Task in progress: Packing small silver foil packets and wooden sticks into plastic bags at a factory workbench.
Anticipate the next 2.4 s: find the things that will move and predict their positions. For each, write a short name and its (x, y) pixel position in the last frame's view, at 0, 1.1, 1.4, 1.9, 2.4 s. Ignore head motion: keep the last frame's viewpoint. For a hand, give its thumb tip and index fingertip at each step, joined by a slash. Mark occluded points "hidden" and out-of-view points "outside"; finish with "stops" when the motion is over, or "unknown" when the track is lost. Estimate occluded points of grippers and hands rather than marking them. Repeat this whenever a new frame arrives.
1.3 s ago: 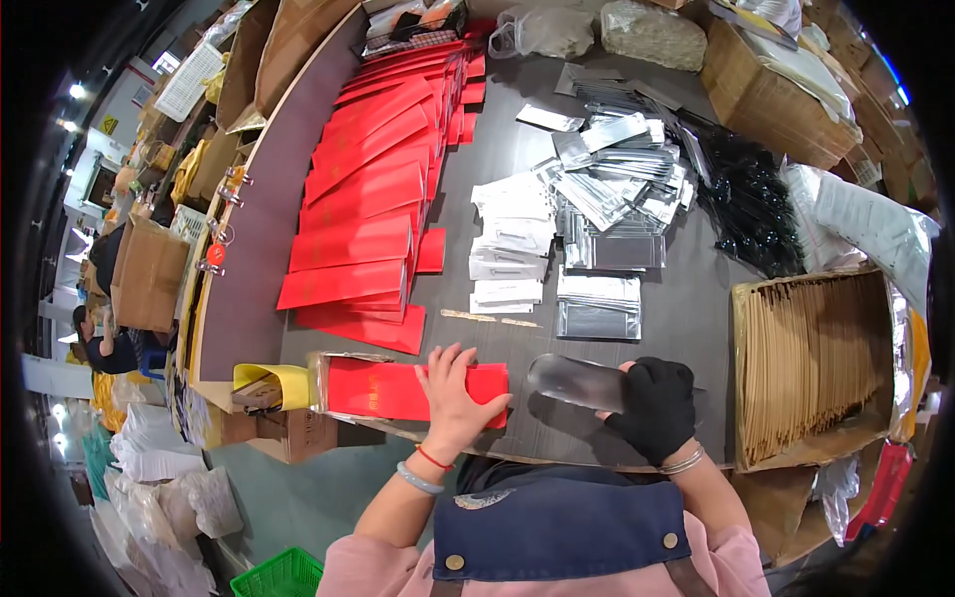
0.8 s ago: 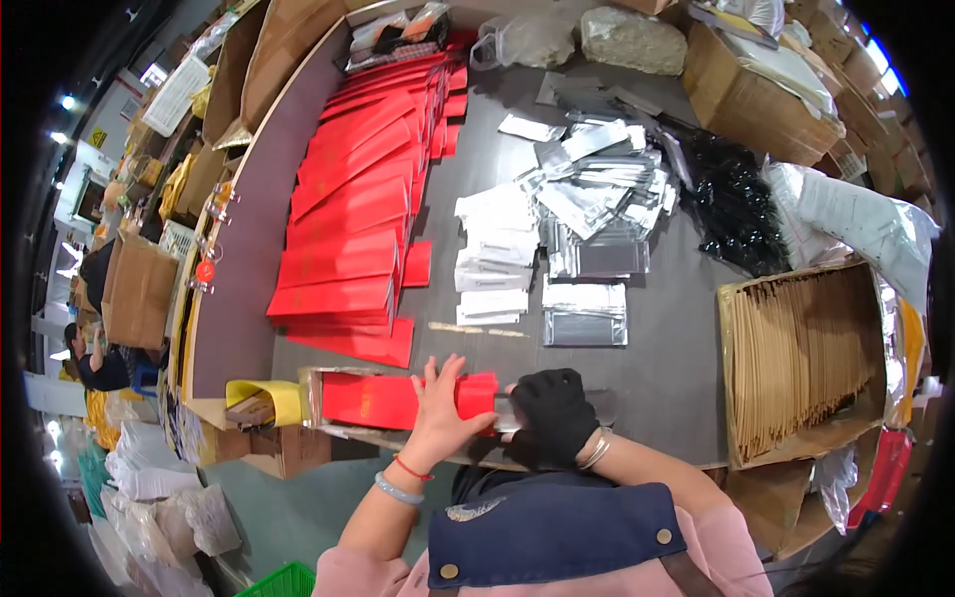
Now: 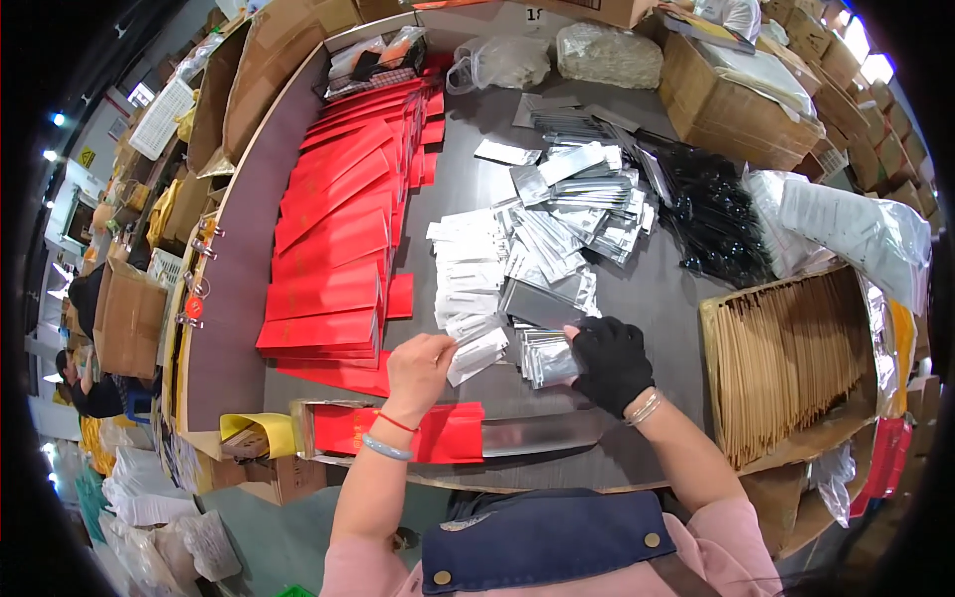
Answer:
small white packet: (475, 331) (519, 397) (522, 397) (524, 397) (529, 400)
left hand: (453, 351)/(450, 346) (504, 406)/(491, 401) (504, 405)/(493, 403) stops
right hand: (578, 378)/(572, 331) (788, 337)/(807, 326) (774, 370)/(776, 373) (767, 375)/(774, 376) (758, 387)/(764, 385)

